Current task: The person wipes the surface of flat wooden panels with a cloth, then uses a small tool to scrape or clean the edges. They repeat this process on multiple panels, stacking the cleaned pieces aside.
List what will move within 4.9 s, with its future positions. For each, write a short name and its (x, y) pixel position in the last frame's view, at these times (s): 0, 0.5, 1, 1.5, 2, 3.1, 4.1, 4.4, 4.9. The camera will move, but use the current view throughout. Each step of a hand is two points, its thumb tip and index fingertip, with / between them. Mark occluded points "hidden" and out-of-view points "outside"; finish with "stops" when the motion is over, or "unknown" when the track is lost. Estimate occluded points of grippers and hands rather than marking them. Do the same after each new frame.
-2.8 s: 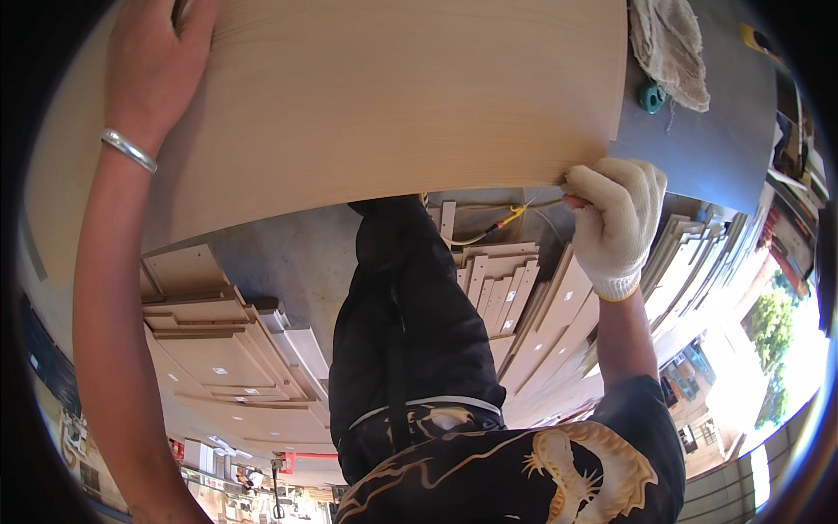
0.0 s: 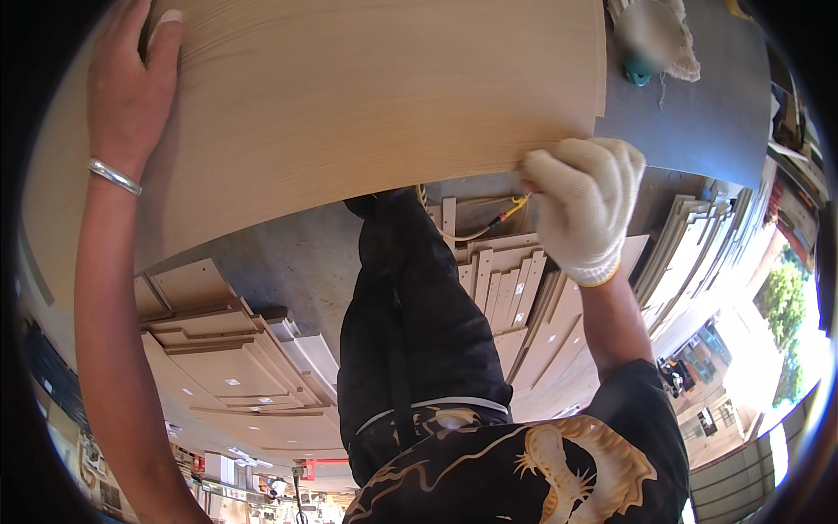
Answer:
small edge scraper tool: (522, 169) (516, 171) (556, 173) (570, 173) (496, 179) (504, 178) (571, 169) (568, 167) (551, 169)
right hand: (534, 179)/(530, 159) (537, 180)/(532, 162) (569, 183)/(570, 164) (572, 175)/(569, 164) (501, 165)/(501, 167) (516, 174)/(513, 175) (549, 165)/(556, 158) (546, 164)/(557, 158) (533, 168)/(547, 158)

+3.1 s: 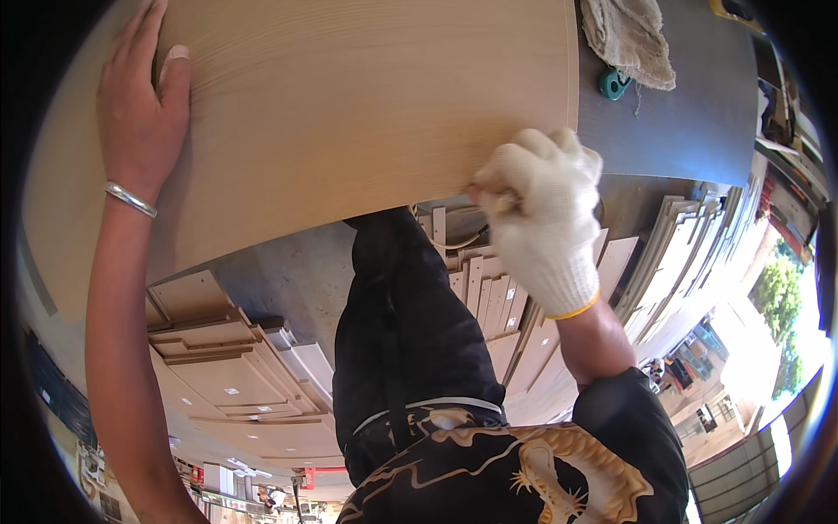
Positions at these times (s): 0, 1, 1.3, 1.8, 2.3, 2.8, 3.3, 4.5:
small edge scraper tool: (484, 194) (548, 182) (545, 181) (529, 183) (506, 187) (431, 199) (449, 280) (485, 189)
left hand: (171, 48)/outside (172, 45)/outside (176, 41)/outside (188, 55)/(158, 2) (169, 66)/(154, 9) (179, 58)/(156, 1) (170, 49)/(163, 1) (170, 45)/outside
right hand: (496, 189)/(493, 191) (527, 179)/(535, 172) (524, 178)/(535, 173) (512, 183)/(526, 173) (489, 180)/(496, 182) (423, 202)/(425, 208) (442, 280)/(438, 279) (486, 186)/(491, 186)

